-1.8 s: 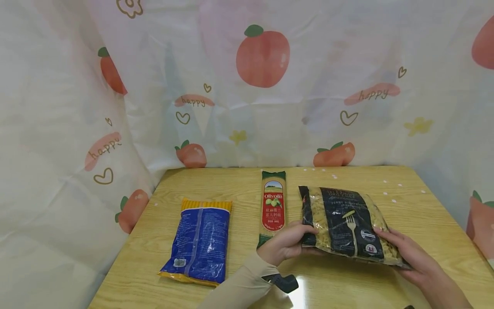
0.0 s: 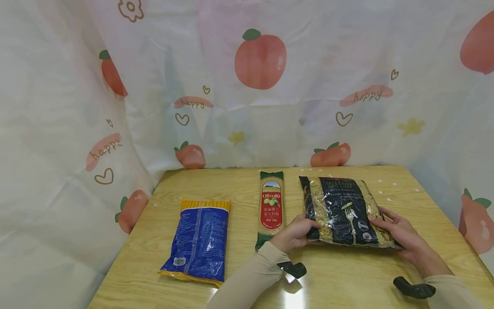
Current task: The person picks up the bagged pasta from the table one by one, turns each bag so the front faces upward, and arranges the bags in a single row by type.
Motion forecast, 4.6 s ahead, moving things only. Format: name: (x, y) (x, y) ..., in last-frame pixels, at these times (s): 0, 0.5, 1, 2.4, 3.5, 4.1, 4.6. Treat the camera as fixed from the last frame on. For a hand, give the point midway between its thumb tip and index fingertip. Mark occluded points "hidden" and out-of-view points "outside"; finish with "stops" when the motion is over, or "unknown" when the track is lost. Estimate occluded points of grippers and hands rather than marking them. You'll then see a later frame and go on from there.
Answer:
left hand: (331, 221) (331, 221) (321, 217) (244, 203) (186, 217) (185, 229) (188, 232)

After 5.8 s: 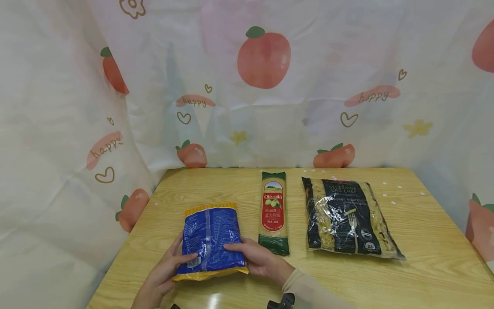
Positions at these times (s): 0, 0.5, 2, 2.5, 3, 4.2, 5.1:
blue and yellow bag of pasta: (211, 241) (211, 241) (224, 238) (225, 239) (223, 237) (206, 237) (202, 239)
left hand: (200, 239) (200, 240) (215, 232) (219, 233) (218, 231) (206, 231) (203, 229)
right hand: (234, 239) (235, 238) (245, 226) (243, 225) (238, 221) (212, 225) (202, 231)

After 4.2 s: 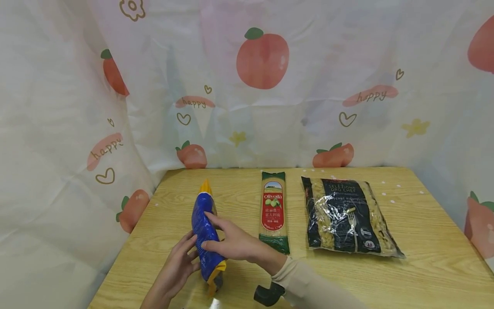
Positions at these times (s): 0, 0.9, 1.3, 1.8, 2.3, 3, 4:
blue and yellow bag of pasta: (207, 237) (202, 239) (201, 239) (198, 240) (196, 242) stops
left hand: (207, 230) (204, 229) (203, 230) (202, 233) (200, 239) (198, 243) (193, 245)
right hand: (212, 225) (203, 231) (199, 235) (197, 238) (198, 242) (198, 244) (215, 240)

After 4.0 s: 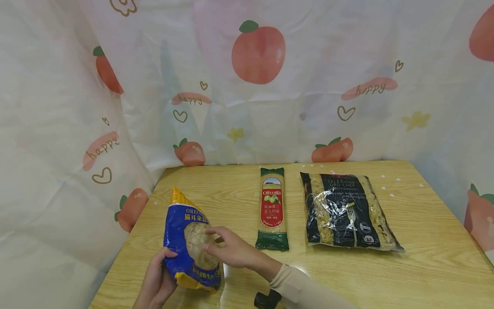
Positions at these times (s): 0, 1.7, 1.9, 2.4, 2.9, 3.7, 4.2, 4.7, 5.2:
blue and yellow bag of pasta: (192, 241) (192, 243) (194, 244) (194, 248) (198, 250) (204, 240) (207, 229) (212, 218) (215, 210)
left hand: (192, 244) (185, 242) (186, 239) (183, 242) (189, 244) (196, 241) (199, 230) (208, 219) (210, 211)
right hand: (213, 238) (221, 234) (221, 232) (220, 231) (225, 228) (231, 223) (234, 216) (239, 208) (243, 203)

